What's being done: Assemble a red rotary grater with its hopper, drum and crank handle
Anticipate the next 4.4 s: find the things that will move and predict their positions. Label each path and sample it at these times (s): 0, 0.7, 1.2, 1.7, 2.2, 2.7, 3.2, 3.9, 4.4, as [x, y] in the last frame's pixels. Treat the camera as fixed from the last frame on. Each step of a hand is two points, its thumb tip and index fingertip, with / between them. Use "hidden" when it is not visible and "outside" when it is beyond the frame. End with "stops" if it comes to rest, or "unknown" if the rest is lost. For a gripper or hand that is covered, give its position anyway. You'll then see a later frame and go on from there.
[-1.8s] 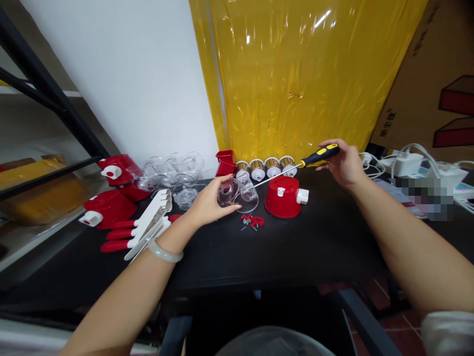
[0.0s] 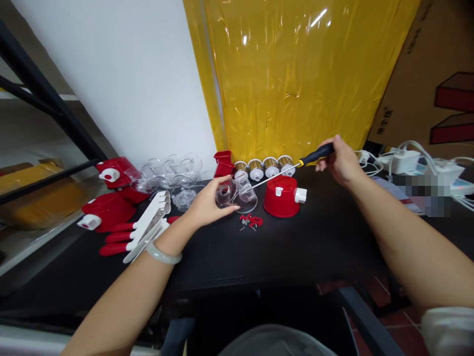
right hand: [333, 135]/[323, 146] [333, 136]/[323, 147] [332, 135]/[323, 148] [329, 142]/[322, 144] [328, 146]/[322, 145] [325, 142]/[322, 147] [326, 147]/[322, 147] [334, 142]/[332, 143] [334, 144]/[332, 144]

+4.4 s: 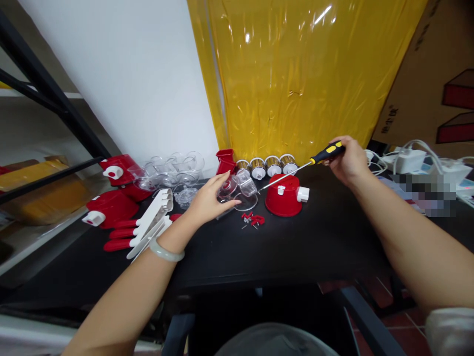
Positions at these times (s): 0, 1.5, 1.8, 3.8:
black and yellow screwdriver: [313, 160] [308, 168] [308, 168] [303, 174]
left hand: [239, 203]/[233, 173] [254, 212]/[252, 208] [254, 213]/[254, 209] [253, 220]/[250, 216]
right hand: [339, 143]/[336, 143] [334, 147]/[327, 147] stops

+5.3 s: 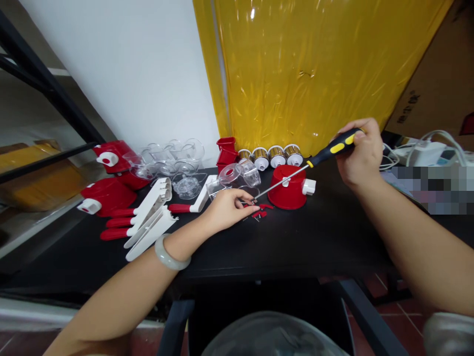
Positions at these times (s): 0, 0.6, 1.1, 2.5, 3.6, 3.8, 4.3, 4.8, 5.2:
black and yellow screwdriver: [313, 161] [319, 158] [314, 160] [314, 161] [324, 151] [324, 150] [322, 152] stops
left hand: [258, 208]/[254, 204] [255, 200]/[251, 198] [254, 201]/[252, 199] [253, 201]/[251, 195] [241, 193]/[230, 165] [241, 193]/[230, 164] [243, 195]/[232, 165] stops
right hand: [353, 134]/[344, 131] [367, 127]/[358, 128] [362, 131]/[353, 131] [361, 129]/[350, 133] [359, 133]/[354, 135] [358, 133]/[354, 135] [356, 134]/[353, 135] [354, 133]/[350, 137] [353, 133]/[349, 137]

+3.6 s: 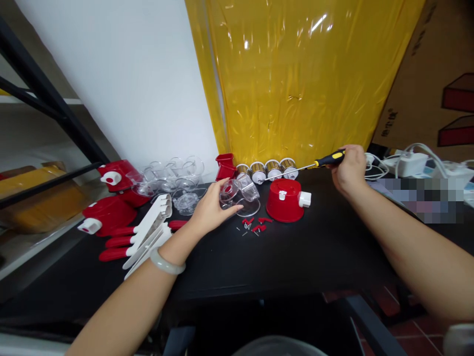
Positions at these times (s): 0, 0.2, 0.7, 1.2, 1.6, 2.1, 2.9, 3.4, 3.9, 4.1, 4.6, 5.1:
black and yellow screwdriver: [317, 164] [317, 163] [316, 165] [314, 166] [315, 166] [310, 168] stops
right hand: [347, 147]/[343, 149] [346, 147]/[343, 149] [344, 148]/[342, 149] [342, 147]/[339, 150] [342, 147]/[338, 151] [337, 147]/[334, 152] [336, 149]/[327, 150] [336, 147]/[322, 149] [339, 144]/[326, 150] [332, 143]/[326, 152] [332, 148]/[325, 150] [340, 144]/[329, 150]

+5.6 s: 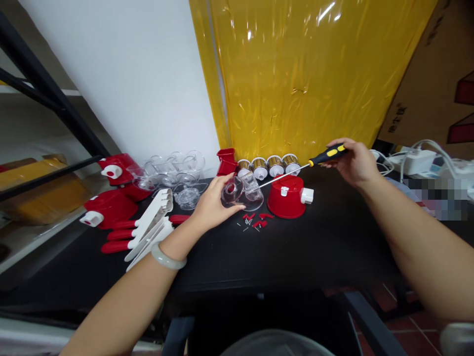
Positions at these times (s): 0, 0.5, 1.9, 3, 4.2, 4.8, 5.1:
right hand: [341, 144]/[332, 146] [344, 141]/[327, 144] [343, 143]/[330, 140] [343, 135]/[331, 146] [336, 137]/[331, 149] [339, 136]/[332, 147] [345, 134]/[338, 145]

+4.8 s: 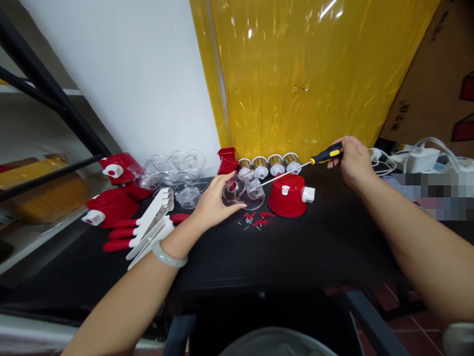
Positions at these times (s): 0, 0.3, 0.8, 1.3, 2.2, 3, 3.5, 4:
black and yellow screwdriver: [313, 160] [317, 159] [326, 154] [318, 164] [318, 170] hidden hidden [319, 175]
clear plastic grater hopper: [244, 191] [244, 190] [243, 191] [244, 190] [242, 189] [238, 187] [230, 171] [254, 155]
left hand: [245, 206]/[237, 174] [245, 205]/[236, 174] [245, 205]/[237, 174] [245, 207]/[237, 174] [244, 203]/[235, 171] [241, 195]/[226, 166] [226, 163]/[210, 151] [251, 155]/[231, 153]
right hand: [341, 135]/[334, 146] [347, 132]/[339, 144] [359, 141]/[354, 143] [342, 153]/[337, 153] [333, 159]/[328, 161] unknown

